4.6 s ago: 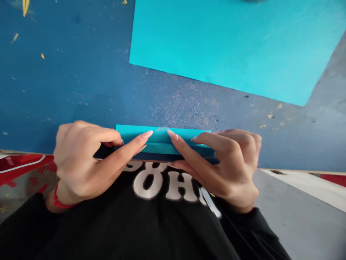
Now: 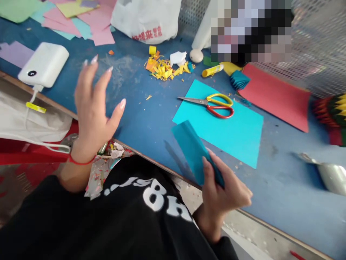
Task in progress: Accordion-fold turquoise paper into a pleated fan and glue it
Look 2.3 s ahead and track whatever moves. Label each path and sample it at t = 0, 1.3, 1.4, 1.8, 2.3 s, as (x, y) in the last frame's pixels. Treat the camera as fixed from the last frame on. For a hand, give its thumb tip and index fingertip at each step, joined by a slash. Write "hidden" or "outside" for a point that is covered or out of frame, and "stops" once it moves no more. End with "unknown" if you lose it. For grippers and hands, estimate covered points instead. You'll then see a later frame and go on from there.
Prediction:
pleated turquoise paper strip: (198, 153) (268, 162) (259, 165) stops
scissors with red and yellow handles: (208, 103) (208, 103) (208, 103) (207, 96) (186, 107)
left hand: (132, 105)/(121, 74) (142, 127)/(142, 96) (143, 125)/(145, 99) (144, 131)/(149, 109) (142, 127)/(144, 112)
right hand: (203, 158)/(206, 151) (263, 145)/(268, 129) (240, 127)/(244, 108) (214, 105)/(216, 94) (193, 110)/(200, 112)

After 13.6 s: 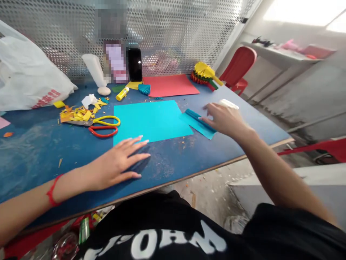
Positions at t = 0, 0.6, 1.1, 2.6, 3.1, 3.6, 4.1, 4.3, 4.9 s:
pleated turquoise paper strip: (201, 123) (128, 141) (135, 143) (135, 141) (136, 141) (137, 140) (128, 143) (127, 145) (132, 143)
left hand: (139, 172)/(151, 157) (112, 121)/(120, 129) (134, 145)/(131, 142) (127, 140)/(119, 144) (125, 138)/(118, 143) (126, 137)/(118, 142) (123, 136)/(121, 142) (122, 136)/(121, 142) (141, 163)/(148, 142)
right hand: (201, 115)/(203, 111) (134, 140)/(135, 139) (140, 140)/(136, 140) (139, 136)/(149, 135) (141, 133)/(151, 134) (145, 130)/(148, 130) (135, 167)/(126, 139) (134, 167)/(126, 138) (136, 169)/(124, 144)

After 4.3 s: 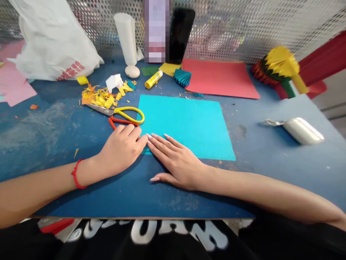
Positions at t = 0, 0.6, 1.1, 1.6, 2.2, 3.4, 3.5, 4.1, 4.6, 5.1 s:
pleated turquoise paper strip: (147, 150) (153, 150) (158, 149) (164, 147) (159, 149) (147, 146) (149, 140) (158, 120) (155, 139) (156, 150)
left hand: (143, 138)/(140, 143) (158, 176)/(173, 154) (159, 179)/(168, 150) (154, 184)/(168, 158) (142, 202)/(157, 167) (164, 155)/(150, 147) (168, 147)/(153, 140) (150, 123)/(152, 125) (151, 139)/(150, 148) (149, 148)/(153, 149)
right hand: (150, 182)/(147, 141) (151, 181)/(143, 147) (167, 178)/(158, 145) (173, 179)/(166, 143) (178, 179)/(170, 145) (151, 151)/(160, 159) (151, 153)/(155, 159) (155, 139)/(152, 133) (164, 138)/(159, 136) (163, 146)/(163, 150)

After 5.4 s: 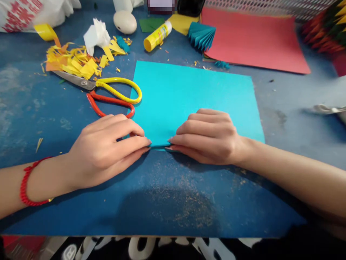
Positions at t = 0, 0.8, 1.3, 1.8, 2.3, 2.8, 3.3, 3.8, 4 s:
pleated turquoise paper strip: (160, 144) (164, 136) (165, 146) (163, 144) (163, 143) (174, 140) (163, 141) (149, 143) (148, 142)
left hand: (145, 146)/(150, 144) (145, 130)/(136, 129) (147, 147)/(143, 147) (146, 138)/(133, 146) (143, 138)/(130, 145) (142, 146)/(170, 143) (139, 146)/(164, 144) (108, 155)/(129, 151) (108, 164)/(135, 159)
right hand: (172, 145)/(175, 143) (182, 130)/(183, 128) (179, 149)/(186, 147) (177, 139)/(184, 142) (179, 137)/(183, 139) (178, 135)/(194, 135) (173, 154)/(166, 139) (167, 171)/(143, 142) (157, 176)/(131, 145)

